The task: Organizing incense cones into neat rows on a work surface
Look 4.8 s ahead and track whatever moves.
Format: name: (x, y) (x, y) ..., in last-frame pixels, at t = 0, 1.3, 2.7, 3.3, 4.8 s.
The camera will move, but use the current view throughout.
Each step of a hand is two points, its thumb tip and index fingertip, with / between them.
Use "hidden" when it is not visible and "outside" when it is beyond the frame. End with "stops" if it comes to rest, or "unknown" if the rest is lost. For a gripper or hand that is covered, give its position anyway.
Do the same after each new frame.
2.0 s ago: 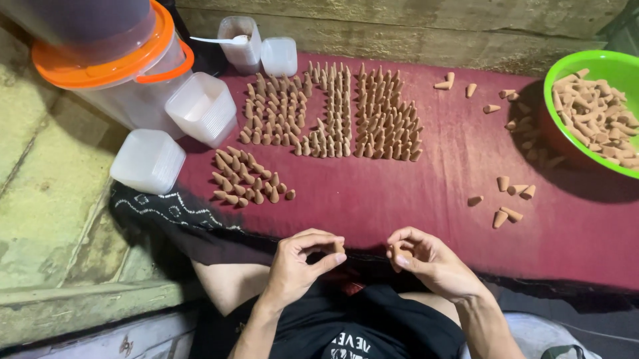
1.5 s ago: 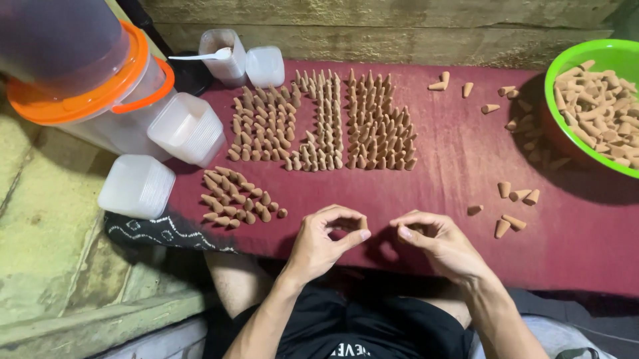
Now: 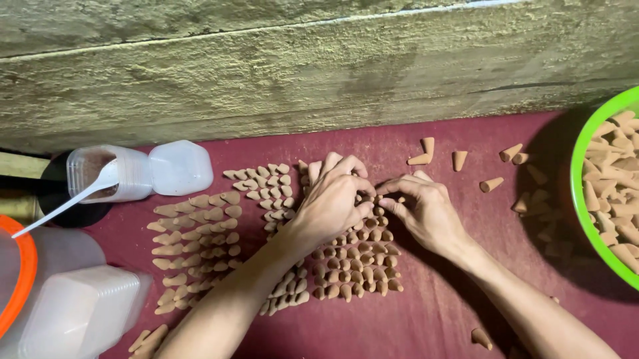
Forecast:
brown incense cone: (365, 197) (358, 181) hidden hidden hidden
brown incense cone: (379, 199) (369, 184) hidden hidden hidden
brown incense cone: (419, 160) (419, 160) (416, 162) (380, 186) hidden
brown incense cone: (428, 146) (428, 146) hidden hidden (423, 168)
brown incense cone: (459, 160) (459, 160) (459, 160) (459, 160) (456, 198)
left hand: (367, 208)/(367, 202) (357, 192)/(359, 184) (408, 169)/(411, 162) (367, 190)/(361, 182) (415, 179)/(412, 164)
right hand: (381, 205)/(378, 195) (371, 192)/(367, 178) (415, 170)/(421, 153) (382, 197)/(384, 188) (453, 209)/(457, 199)

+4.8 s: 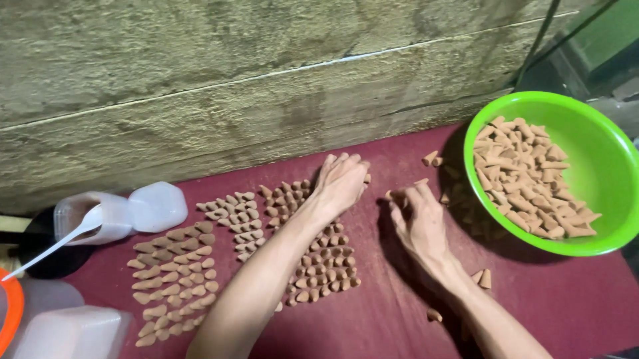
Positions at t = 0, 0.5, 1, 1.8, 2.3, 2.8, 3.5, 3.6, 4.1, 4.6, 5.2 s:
brown incense cone: (366, 178) (363, 170) (199, 328) outside outside outside hidden hidden hidden hidden hidden
brown incense cone: (391, 195) (406, 232) (285, 275) (98, 266) (131, 246) hidden hidden hidden hidden hidden hidden
left hand: (363, 189)/(359, 177) (365, 180)/(370, 168) (218, 327)/(224, 306) outside outside outside outside outside outside outside (372, 329)/(369, 320)
right hand: (392, 206)/(393, 196) (399, 238)/(402, 226) (294, 277)/(287, 261) (105, 263)/(104, 259) (137, 243)/(144, 239) (84, 338)/(102, 316) (100, 282)/(96, 275) (98, 278)/(97, 268) (126, 255)/(127, 252) (125, 284)/(124, 276) (418, 326)/(417, 313)

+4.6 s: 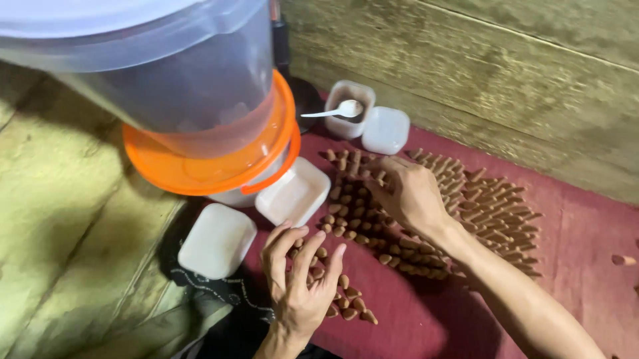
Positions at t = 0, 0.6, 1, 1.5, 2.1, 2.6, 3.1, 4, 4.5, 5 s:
brown incense cone: outside outside outside outside (584, 354) (518, 328) (399, 280) (328, 228) (334, 220) (350, 221)
brown incense cone: hidden hidden outside outside outside outside (446, 283) (331, 161) (329, 158) (328, 153)
left hand: (340, 243)/(320, 234) (575, 358)/(577, 349) outside outside outside/(592, 358) (541, 349)/(546, 334) (411, 294)/(406, 279) (332, 235)/(325, 224) (337, 224)/(331, 212) (348, 223)/(346, 211)
right hand: (368, 179)/(369, 172) outside outside outside outside outside (443, 291)/(447, 276) (337, 165)/(328, 160) (331, 161)/(330, 152) (356, 227)/(356, 214)

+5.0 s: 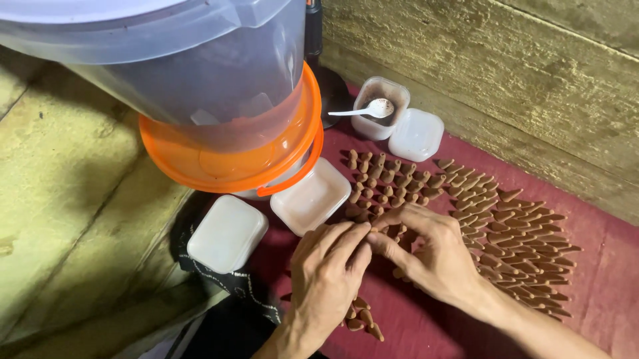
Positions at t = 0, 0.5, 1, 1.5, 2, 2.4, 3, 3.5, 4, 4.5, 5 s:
brown incense cone: (367, 233) (353, 174) (354, 173) hidden hidden hidden hidden hidden hidden hidden hidden
left hand: (365, 237)/(365, 224) (336, 232)/(325, 228) (330, 234)/(322, 228) (461, 301)/(458, 297) outside outside outside outside outside outside (631, 351)/outside
right hand: (374, 243)/(374, 228) (354, 178)/(354, 170) (353, 173)/(354, 165) (487, 288)/(495, 281) outside outside outside outside outside outside outside

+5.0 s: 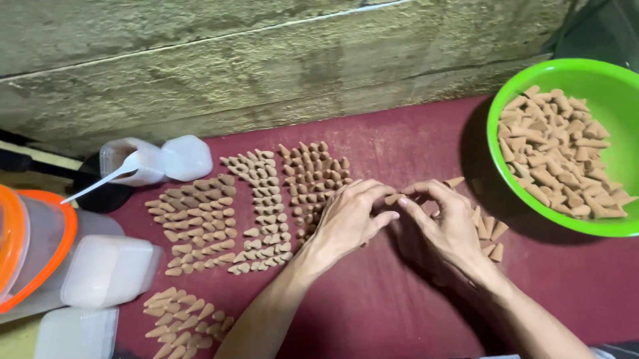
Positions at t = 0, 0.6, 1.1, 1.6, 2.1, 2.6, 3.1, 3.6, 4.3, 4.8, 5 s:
brown incense cone: (393, 198) (333, 141) (332, 144) (332, 144) (332, 144) hidden hidden hidden hidden hidden hidden
brown incense cone: (453, 182) (453, 182) (453, 182) (453, 182) (439, 183) (358, 146) (337, 148) hidden hidden hidden hidden
brown incense cone: hidden hidden hidden hidden (451, 186) (395, 157) (350, 148) (345, 142) (343, 145) hidden hidden
left hand: (392, 215)/(397, 196) (285, 246)/(278, 228) (301, 249)/(300, 236) (397, 232)/(397, 217) (441, 198)/(436, 188) (362, 164)/(369, 154) (336, 157)/(339, 155) (334, 159)/(338, 157) (329, 157)/(335, 161) (344, 159)/(353, 154) (361, 174)/(375, 167)
right hand: (401, 203)/(402, 190) (336, 143)/(336, 138) (343, 148)/(342, 135) (444, 203)/(445, 183) (457, 196)/(450, 182) (401, 163)/(396, 151) (353, 152)/(351, 141) (346, 146)/(343, 139) (342, 148)/(338, 139) (410, 176)/(408, 160) (447, 206)/(451, 197)

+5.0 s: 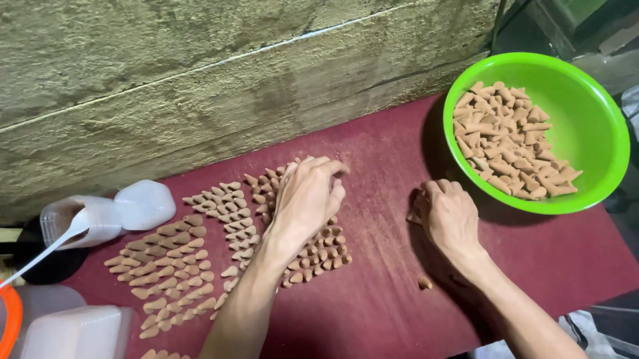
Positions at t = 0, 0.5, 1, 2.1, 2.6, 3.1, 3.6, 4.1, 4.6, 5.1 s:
brown incense cone: (415, 216) (372, 168) (304, 164) (308, 161) (308, 161) (308, 161) (308, 161) hidden hidden hidden
brown incense cone: hidden hidden hidden (416, 223) (418, 234) (417, 226) (330, 340) (210, 358) (168, 311) (171, 313)
brown incense cone: hidden hidden hidden hidden (450, 219) (443, 209) (398, 265) (251, 306) (226, 256) (235, 255)
left hand: (334, 189)/(346, 180) (279, 234)/(288, 222) (301, 310)/(316, 308) (307, 311)/(317, 304) (419, 247)/(427, 237) (420, 232)/(422, 224) (339, 338)/(333, 328) (223, 357)/(211, 346) (176, 309)/(170, 300) (180, 314)/(176, 304)
right hand: (422, 204)/(423, 194) (369, 178)/(368, 168) (315, 165)/(303, 160) (435, 215)/(436, 211) (453, 229)/(463, 220) (441, 215)/(445, 203) (394, 270)/(398, 262) (252, 310)/(247, 299) (231, 257)/(230, 249) (240, 255)/(236, 250)

